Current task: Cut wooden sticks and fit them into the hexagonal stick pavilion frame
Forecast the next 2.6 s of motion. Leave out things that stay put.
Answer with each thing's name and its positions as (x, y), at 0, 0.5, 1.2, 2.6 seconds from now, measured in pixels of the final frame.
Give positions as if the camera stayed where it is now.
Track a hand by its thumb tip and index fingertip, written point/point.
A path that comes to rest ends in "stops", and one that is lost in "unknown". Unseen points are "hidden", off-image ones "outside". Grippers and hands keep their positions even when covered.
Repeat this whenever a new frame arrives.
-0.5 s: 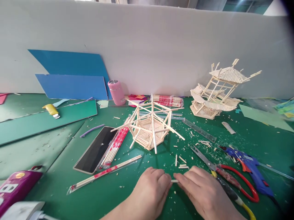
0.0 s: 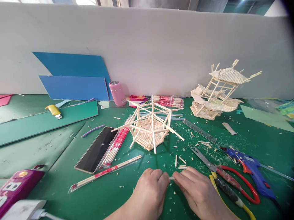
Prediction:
short wooden stick: (171, 178) (170, 174) (180, 178) (176, 167)
left hand: (163, 183)/(168, 188) (163, 180)/(168, 185) (177, 178)/(178, 190) (180, 172)/(185, 183)
right hand: (180, 179)/(172, 181) (179, 179)/(172, 180) (186, 183)/(187, 201) (223, 185)/(218, 171)

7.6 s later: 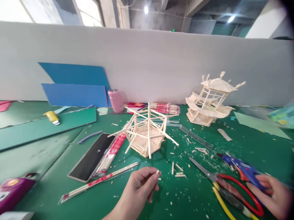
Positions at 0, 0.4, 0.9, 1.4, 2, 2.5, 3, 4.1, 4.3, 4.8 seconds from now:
hexagonal stick pavilion frame: (146, 132) (146, 132) (146, 132) (146, 132) (146, 132) (146, 143) (146, 149) stops
short wooden stick: (158, 172) (154, 166) (150, 158) (161, 166) (169, 159) (170, 147) (150, 134) (149, 130) (148, 130) (153, 132)
left hand: (163, 172)/(163, 179) (158, 166)/(159, 177) (151, 161)/(155, 163) (160, 167)/(160, 182) (148, 145)/(149, 154) (148, 139)/(148, 150) (146, 135)/(147, 148) (147, 128)/(145, 143) stops

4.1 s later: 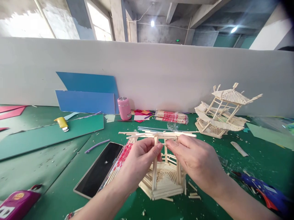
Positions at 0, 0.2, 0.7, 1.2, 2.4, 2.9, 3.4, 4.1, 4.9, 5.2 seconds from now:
left hand: (163, 142)/(162, 159) (163, 142)/(162, 159) (163, 144)/(160, 160) (162, 145)/(159, 160) (163, 147)/(162, 156) (164, 147)/(161, 163) (166, 152)/(167, 157) (166, 147)/(162, 161) stops
right hand: (174, 147)/(169, 147) (174, 148)/(167, 146) (179, 153)/(178, 149) (175, 152)/(169, 150) (166, 152)/(158, 152) (175, 154)/(167, 144) (174, 151)/(165, 144) (173, 154)/(166, 146) (161, 181)/(166, 150) (160, 176)/(165, 147)

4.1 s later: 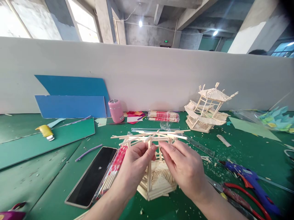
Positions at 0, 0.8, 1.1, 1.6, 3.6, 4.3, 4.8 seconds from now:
hexagonal stick pavilion frame: (154, 164) (152, 162) (152, 162) (152, 164) (152, 164) (163, 158) (162, 146)
short wooden stick: (158, 146) (161, 144) (159, 144) (158, 146) (158, 147) (174, 172) (184, 187)
left hand: (159, 146)/(156, 160) (158, 146)/(158, 155) (158, 146)/(159, 154) (153, 144)/(157, 155) (155, 143)/(157, 152) (163, 160)/(165, 174) (161, 161)/(165, 172)
right hand: (166, 151)/(159, 145) (155, 178)/(159, 149) (154, 174)/(158, 146) (158, 174)/(159, 147) (161, 177)/(160, 147) unknown

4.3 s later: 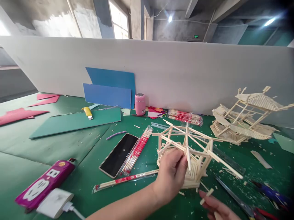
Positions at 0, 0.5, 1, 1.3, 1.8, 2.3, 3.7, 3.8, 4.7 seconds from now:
hexagonal stick pavilion frame: (185, 156) (184, 145) stops
short wooden stick: (197, 172) (204, 191) (205, 217) (200, 208) (209, 198) (232, 191) (275, 211) (272, 210) (223, 207)
left hand: (187, 157)/(188, 171) (182, 158)/(185, 169) (185, 217)/outside (204, 217)/outside (212, 211)/outside (201, 187)/(198, 193) unknown

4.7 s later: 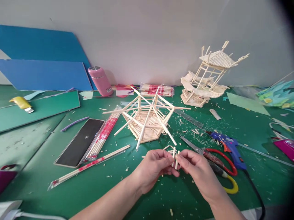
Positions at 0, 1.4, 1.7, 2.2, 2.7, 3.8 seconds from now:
short wooden stick: (177, 160) (172, 156) (172, 156) (171, 156) (171, 157) (154, 142)
left hand: (178, 158)/(178, 164) (175, 156)/(170, 161) (174, 155)/(170, 162) (174, 155)/(169, 161) (173, 155)/(169, 162) (143, 148)/(143, 142)
right hand: (176, 156)/(178, 164) (170, 152)/(172, 161) (171, 152)/(171, 160) (170, 153)/(170, 162) (169, 153)/(171, 161) (154, 141)/(151, 146)

